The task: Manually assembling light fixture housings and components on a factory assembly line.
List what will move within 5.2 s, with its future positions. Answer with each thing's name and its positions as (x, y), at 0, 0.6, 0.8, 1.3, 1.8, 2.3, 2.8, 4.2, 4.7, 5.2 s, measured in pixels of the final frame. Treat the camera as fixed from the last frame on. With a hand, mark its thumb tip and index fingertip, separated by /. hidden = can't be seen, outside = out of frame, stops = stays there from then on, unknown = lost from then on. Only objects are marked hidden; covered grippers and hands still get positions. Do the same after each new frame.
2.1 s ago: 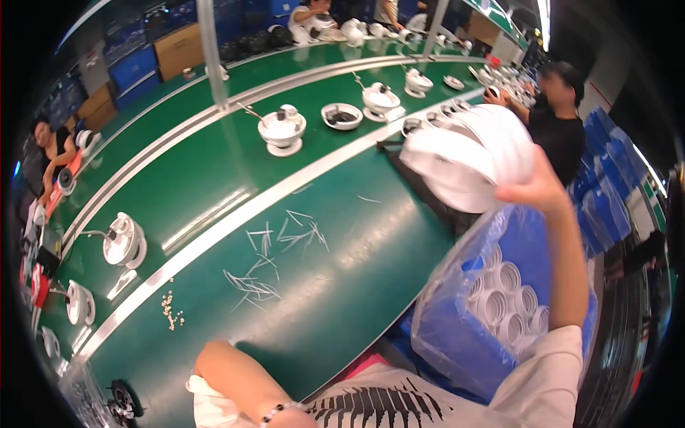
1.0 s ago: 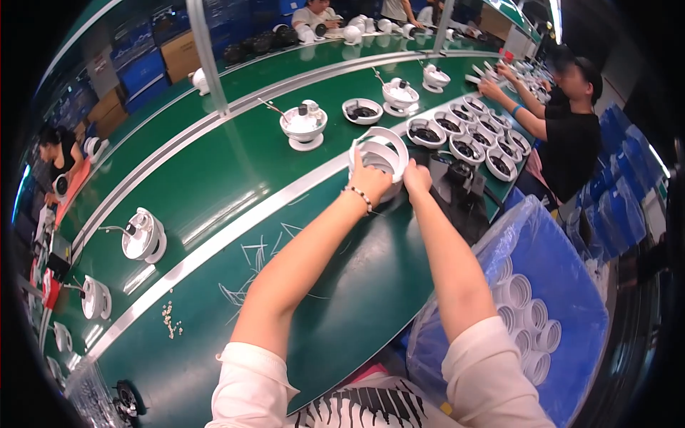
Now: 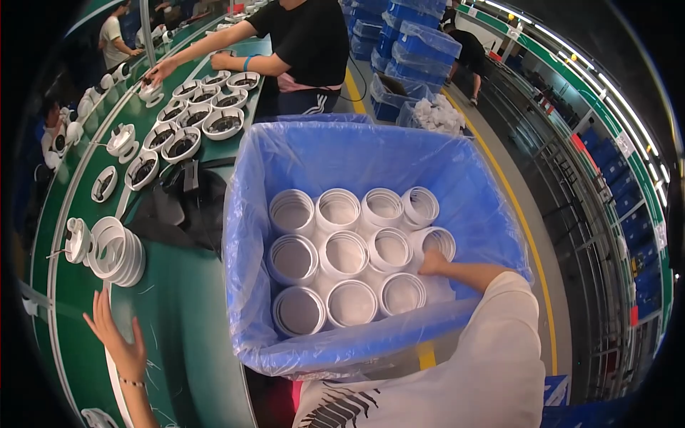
stack of white plastic rings: (433, 246) (440, 194) (298, 332) (156, 276) (157, 269) (163, 271) (160, 268) (150, 317) stops
stack of white plastic rings: (418, 207) (418, 207) (418, 207) (418, 207) (418, 207) (418, 207) (420, 205) (201, 413) (221, 338) (229, 301)
left hand: (123, 321)/(101, 293) (144, 351)/(107, 327) (166, 389)/(115, 385) (196, 328)/(187, 308) (176, 298)/(165, 275) (151, 250)/(137, 222) (135, 252)/(130, 214) outside/(175, 427) (220, 353)/(194, 334) (219, 301)/(180, 300)
right hand: (416, 278)/(426, 264) (446, 225)/(462, 171) (382, 366)/(379, 263) (193, 252)/(185, 258) (167, 322)/(188, 279) (409, 302)/(410, 281) (429, 233)/(427, 211) (242, 410)/(228, 390) (247, 348)/(233, 339) outside/(301, 409)

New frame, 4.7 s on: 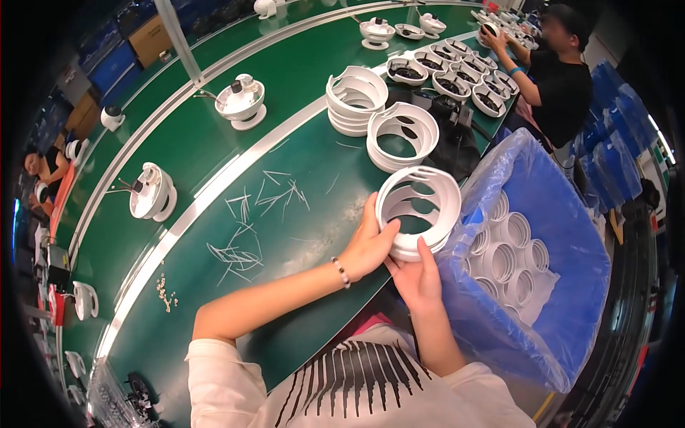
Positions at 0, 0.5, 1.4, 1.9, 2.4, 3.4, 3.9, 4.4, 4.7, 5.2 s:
stack of white plastic rings: (418, 212) (443, 198) (416, 203) stops
stack of white plastic rings: hidden hidden (491, 325) (509, 318) (545, 257) (297, 143) (281, 153) stops
stack of white plastic rings: (519, 287) (519, 287) (519, 287) (519, 287) (519, 287) (519, 287) (519, 287) (518, 289) (542, 283) (330, 270)
left hand: (396, 222)/(377, 194) (419, 195)/(388, 165) (367, 284)/(346, 224) (360, 291)/(368, 246) (56, 299)/(50, 286) (218, 279)/(215, 244) (299, 320)/(318, 301) (297, 313)/(313, 288) (309, 319)/(329, 299) (343, 350)/(341, 344)
right hand: (421, 239)/(404, 226) (436, 349)/(422, 315) (479, 345)/(479, 337) (505, 336)/(502, 322) (526, 284)/(561, 265) (306, 152)/(342, 142) (524, 299)/(532, 281) (501, 314)/(505, 304) (550, 281)/(556, 253) (362, 262)/(368, 242)

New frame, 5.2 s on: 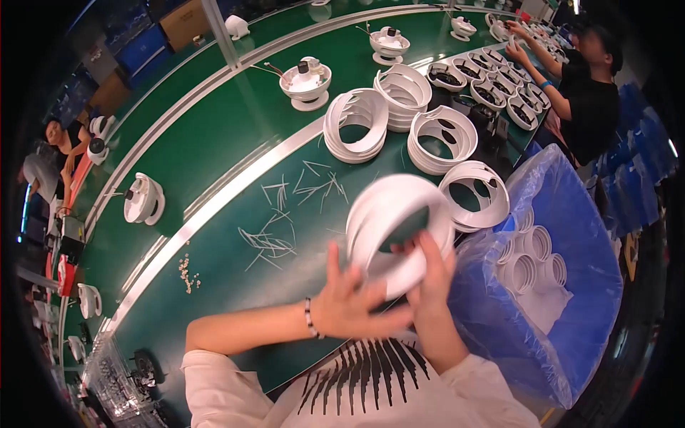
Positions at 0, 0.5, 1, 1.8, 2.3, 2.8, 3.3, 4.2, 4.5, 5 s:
stack of white plastic rings: (399, 235) (395, 166) (388, 179) stops
stack of white plastic rings: (553, 270) (553, 270) (553, 270) (544, 279) (616, 259) (423, 253) (437, 237) (418, 245) (384, 275) (384, 275)
single white plastic housing ring: hidden hidden hidden hidden hidden hidden hidden hidden (365, 306) (251, 376)
left hand: (399, 318)/(409, 305) (387, 218)/(398, 177) (378, 229)/(393, 187) (376, 248)/(390, 211) (366, 283)/(370, 251) (407, 307)/(427, 297) (425, 270)/(427, 255) (425, 290)/(443, 268) (369, 362)/(358, 356) (240, 363)/(224, 333)
right hand: (428, 233)/(433, 217) (391, 193)/(416, 181) (522, 334)/(523, 307) (523, 290)/(528, 286) (617, 283)/(616, 275) (435, 266)/(432, 251) (426, 280)/(463, 260) (415, 269)/(422, 262) (357, 315)/(362, 308) (285, 390)/(219, 360)

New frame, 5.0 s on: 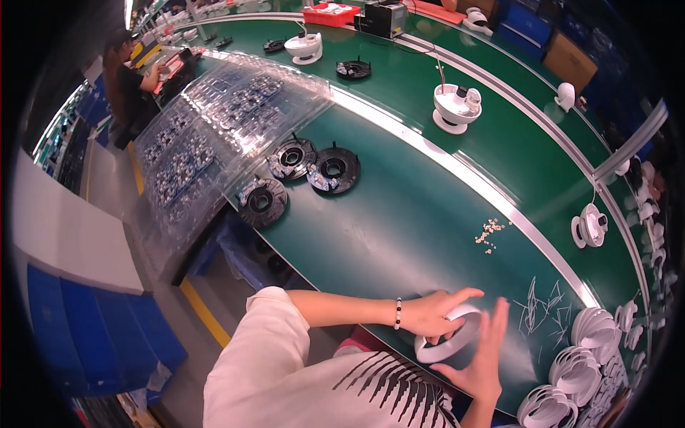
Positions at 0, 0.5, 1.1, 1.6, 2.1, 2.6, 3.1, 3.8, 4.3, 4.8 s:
single white plastic housing ring: (448, 334) (437, 316) (511, 325) (528, 294) (507, 291) (509, 287) (499, 289) (477, 274) (481, 272) (480, 286)
black disc with circuit board: (334, 170) (334, 170) (427, 179) (516, 290) (500, 289) (500, 282) (489, 288) (482, 277) (487, 276) (485, 289)
left hand: (461, 320)/(479, 291) (407, 257)/(436, 215) (422, 176)/(419, 161) (504, 305)/(516, 274) (492, 257)/(508, 270) (492, 255)/(508, 263) (481, 261)/(497, 270) (465, 239)/(488, 254) (469, 245)/(486, 252) (474, 246)/(480, 262)
right hand: (435, 366)/(487, 313) (417, 348)/(468, 288) (482, 351)/(543, 300) (513, 307)/(548, 284) (483, 323)/(541, 278) (488, 315)/(539, 270) (478, 316)/(527, 274) (455, 300)/(508, 261) (454, 289)/(507, 267) (477, 318)/(489, 307)

